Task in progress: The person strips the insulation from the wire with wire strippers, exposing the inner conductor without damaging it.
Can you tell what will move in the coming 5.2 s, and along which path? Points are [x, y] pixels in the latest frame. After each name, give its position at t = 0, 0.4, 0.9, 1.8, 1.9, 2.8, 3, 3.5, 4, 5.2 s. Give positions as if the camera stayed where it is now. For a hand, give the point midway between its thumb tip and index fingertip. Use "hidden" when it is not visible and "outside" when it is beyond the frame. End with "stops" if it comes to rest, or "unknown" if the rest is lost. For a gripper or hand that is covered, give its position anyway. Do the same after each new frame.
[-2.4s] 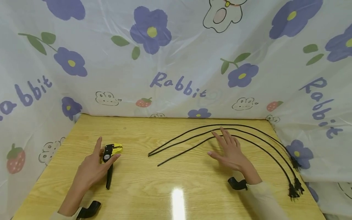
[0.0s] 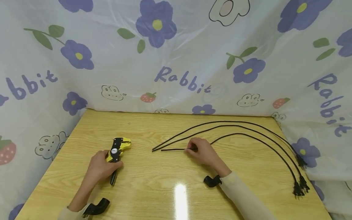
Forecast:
yellow and black wire stripper: [114, 153] [122, 148] [132, 147] [148, 145] [149, 144] [160, 144] stops
black power cord with plug: [242, 134] [243, 137] [242, 137] [244, 135] [245, 134] [248, 137] stops
left hand: [114, 156] [123, 151] [134, 149] [151, 142] [153, 141] [163, 139] [163, 140] [164, 147] [165, 147] [167, 150]
right hand: [181, 150] [179, 144] [179, 142] [187, 133] [188, 132] [188, 132] [187, 133] [185, 133] stops

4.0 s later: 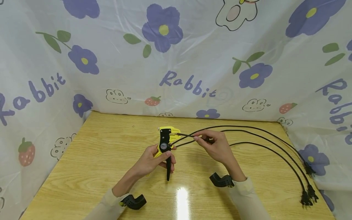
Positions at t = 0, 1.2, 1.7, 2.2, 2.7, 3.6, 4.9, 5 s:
left hand: [169, 149] [172, 153] [171, 159] [169, 160] [169, 162] [169, 162] [167, 164] [167, 165]
right hand: [189, 137] [187, 138] [187, 138] [185, 139] [184, 139] [183, 138] stops

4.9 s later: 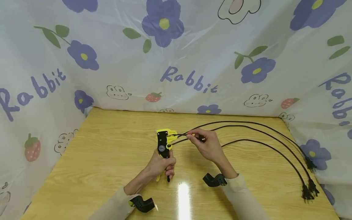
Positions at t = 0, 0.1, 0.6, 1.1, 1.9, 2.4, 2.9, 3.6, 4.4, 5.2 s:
yellow and black wire stripper: [163, 150] [163, 150] [162, 150] [163, 151] [163, 149] [163, 149] [162, 150] [161, 153] [159, 153] [156, 155]

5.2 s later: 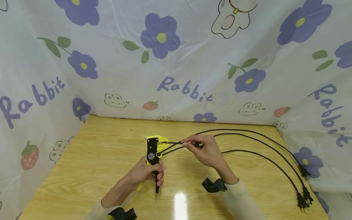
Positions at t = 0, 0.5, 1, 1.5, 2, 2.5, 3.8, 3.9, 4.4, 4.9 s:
yellow and black wire stripper: [152, 158] [151, 160] [138, 154] [122, 155] [128, 158] [135, 157] [133, 155] [133, 155] [132, 156] [134, 157]
black power cord with plug: [245, 151] [245, 152] [252, 149] [257, 149] [255, 148] [252, 147] [242, 145] stops
left hand: [159, 169] [159, 171] [148, 162] [134, 161] [139, 162] [146, 163] [143, 159] [143, 159] [141, 160] [143, 163]
right hand: [178, 144] [178, 146] [189, 141] [197, 143] [193, 144] [189, 146] [174, 162] [173, 159] [170, 150] [168, 152]

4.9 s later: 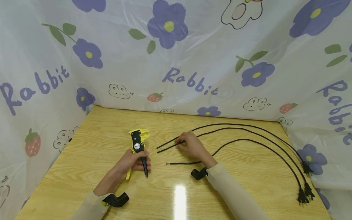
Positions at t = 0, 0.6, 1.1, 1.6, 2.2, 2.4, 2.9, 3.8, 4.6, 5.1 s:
yellow and black wire stripper: [137, 147] [140, 148] [143, 148] [146, 147] [151, 146] [153, 146] [159, 146] [164, 149] [166, 149] [168, 148]
black power cord with plug: [246, 129] [246, 130] [249, 132] [251, 132] [254, 132] stops
left hand: [146, 153] [148, 154] [151, 154] [154, 153] [158, 154] [160, 154] [165, 155] [170, 157] [172, 158] [174, 159]
right hand: [171, 144] [173, 146] [177, 139] [180, 138] [185, 136] [187, 136] [190, 137] stops

